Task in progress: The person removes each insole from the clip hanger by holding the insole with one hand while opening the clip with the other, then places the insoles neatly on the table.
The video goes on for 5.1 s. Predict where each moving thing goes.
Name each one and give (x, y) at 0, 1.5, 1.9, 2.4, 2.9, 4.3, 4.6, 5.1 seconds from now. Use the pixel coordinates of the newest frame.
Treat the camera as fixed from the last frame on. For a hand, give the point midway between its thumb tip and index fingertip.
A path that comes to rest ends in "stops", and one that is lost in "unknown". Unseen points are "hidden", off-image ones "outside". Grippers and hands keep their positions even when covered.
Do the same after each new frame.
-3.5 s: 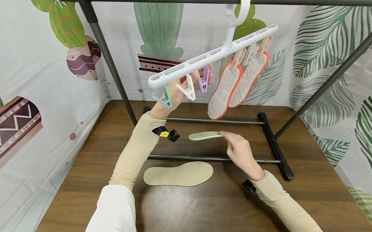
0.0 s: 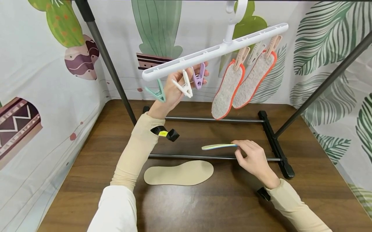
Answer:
beige insole with blue underside: (228, 146) (233, 153) (234, 154) (236, 155) (238, 155) (241, 160) (244, 161) (247, 162)
right hand: (238, 146) (240, 152) (241, 153) (244, 155) (245, 156) (246, 160) (250, 160) (252, 162)

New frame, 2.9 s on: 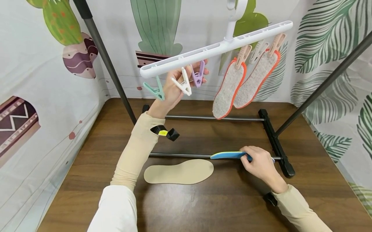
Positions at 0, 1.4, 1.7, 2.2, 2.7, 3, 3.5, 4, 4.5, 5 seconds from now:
beige insole with blue underside: (238, 155) (242, 159) (245, 160) (248, 161) (246, 168) (247, 171) stops
right hand: (245, 155) (247, 159) (251, 159) (253, 162) (253, 169) (254, 173) (254, 177) (251, 178) (245, 172) (242, 161)

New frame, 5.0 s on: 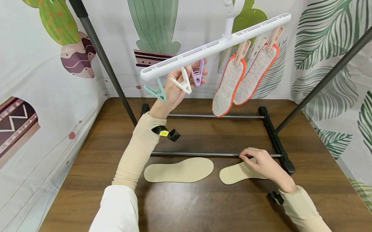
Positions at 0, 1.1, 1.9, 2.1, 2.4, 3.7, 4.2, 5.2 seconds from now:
gray insole with orange trim: (229, 86) (229, 86) (229, 86) (229, 86) (229, 86) (231, 89) (234, 90) (234, 94)
right hand: (243, 159) (244, 132) (242, 111) (240, 107) (237, 105) (233, 93) (236, 86) (237, 89)

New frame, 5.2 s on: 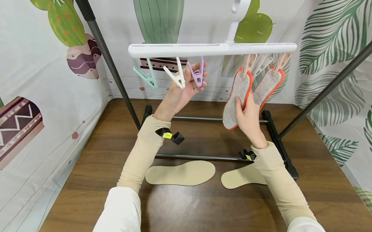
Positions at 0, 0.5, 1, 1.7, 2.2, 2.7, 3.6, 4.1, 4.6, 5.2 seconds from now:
gray insole with orange trim: (238, 98) (237, 100) (235, 101) (231, 102) (229, 103) (228, 103) (227, 105) (227, 107) (228, 110) (229, 114)
white clip hanger: (215, 49) (210, 47) (210, 46) (207, 45) (209, 45) (210, 44) (207, 44) stops
left hand: (199, 67) (205, 77) (223, 79) (241, 63) (244, 60) (245, 63) (243, 62) (242, 62) stops
right hand: (241, 92) (239, 95) (237, 96) (232, 99) (230, 102) (229, 103) (228, 103) (228, 106) (230, 108) (230, 114)

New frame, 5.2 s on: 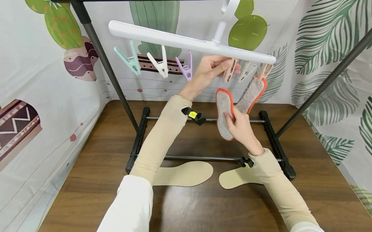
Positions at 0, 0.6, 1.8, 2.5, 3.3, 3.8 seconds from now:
gray insole with orange trim: (225, 114) (221, 128) (231, 128) (238, 128) (248, 125) (252, 126)
right hand: (226, 114) (221, 126) (232, 126) (240, 126) (249, 119) (252, 120)

